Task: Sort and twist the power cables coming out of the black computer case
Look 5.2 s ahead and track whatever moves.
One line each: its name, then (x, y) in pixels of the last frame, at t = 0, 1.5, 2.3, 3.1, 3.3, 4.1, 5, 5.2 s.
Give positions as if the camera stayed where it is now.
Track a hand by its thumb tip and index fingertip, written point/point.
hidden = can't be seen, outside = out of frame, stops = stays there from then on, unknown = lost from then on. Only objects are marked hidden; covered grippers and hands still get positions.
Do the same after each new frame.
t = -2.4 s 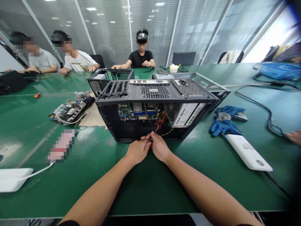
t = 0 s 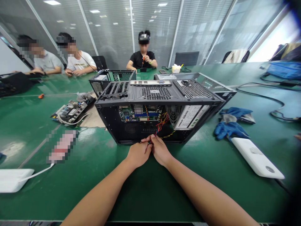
left hand: (150, 145)/(148, 148) (149, 145)/(147, 145) (150, 139)/(153, 148) (151, 140)/(154, 143) (154, 140)/(155, 145) (153, 138)/(160, 142) (155, 139)/(156, 146) (155, 139)/(156, 146)
right hand: (152, 134)/(149, 139) (153, 133)/(151, 138) (155, 132)/(153, 136) (156, 131)/(155, 136) (157, 130)/(155, 136) (157, 131)/(154, 137) (159, 129)/(156, 133) (159, 129)/(156, 134)

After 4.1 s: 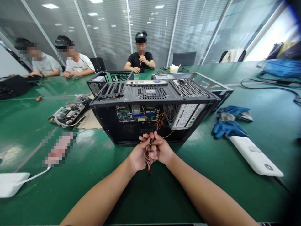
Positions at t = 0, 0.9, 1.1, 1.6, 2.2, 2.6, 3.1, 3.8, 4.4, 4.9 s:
multicolored power cable bundle: (150, 144) (152, 141) (152, 142) (152, 143) (153, 144) (153, 143) (152, 142) stops
left hand: (151, 138)/(158, 142) (153, 139)/(153, 147) (153, 139)/(154, 147) (153, 140)/(155, 147) (153, 141)/(160, 142) (154, 140)/(158, 143) (154, 141)/(155, 144) (151, 140)/(153, 147) (151, 141)/(149, 142) (150, 142)/(149, 143)
right hand: (154, 131)/(152, 137) (156, 129)/(154, 134) (156, 129)/(154, 135) (157, 128)/(155, 136) (158, 128)/(153, 135) (158, 128)/(152, 135) (156, 129)/(148, 134) stops

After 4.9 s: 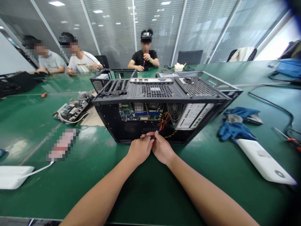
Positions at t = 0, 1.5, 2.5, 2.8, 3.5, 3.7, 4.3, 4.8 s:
left hand: (152, 141)/(151, 142) (154, 140)/(148, 150) (154, 139)/(150, 148) (154, 141)/(154, 148) (153, 144)/(152, 150) (152, 144)/(151, 146) (154, 143)/(154, 152) (153, 144)/(153, 152)

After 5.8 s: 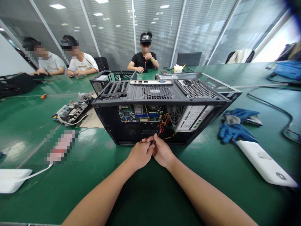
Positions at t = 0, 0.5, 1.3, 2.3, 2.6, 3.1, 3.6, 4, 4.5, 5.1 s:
left hand: (152, 146)/(151, 152) (151, 146)/(149, 146) (151, 146)/(149, 145) (151, 147)/(149, 145) (151, 146)/(149, 145) (151, 146)/(149, 145) (152, 146)/(149, 148) (152, 145)/(151, 151) (151, 147)/(148, 145) (151, 147)/(149, 147)

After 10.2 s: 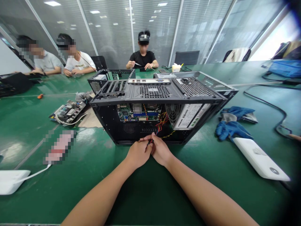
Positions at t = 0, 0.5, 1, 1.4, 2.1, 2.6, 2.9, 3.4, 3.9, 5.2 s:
left hand: (150, 144)/(149, 147) (149, 145)/(148, 147) (149, 145)/(146, 144) (150, 144)/(148, 148) (150, 144)/(150, 150) (148, 144)/(145, 141) (149, 144)/(146, 142) (149, 144)/(145, 141) (153, 145)/(153, 149) (154, 139)/(161, 143)
right hand: (153, 132)/(147, 138) (154, 132)/(148, 138) (154, 132)/(147, 138) (154, 132)/(147, 138) (154, 132)/(149, 138) (153, 132)/(150, 138) (153, 132)/(149, 137) (153, 132)/(149, 137) (155, 131)/(153, 132) (161, 127)/(160, 132)

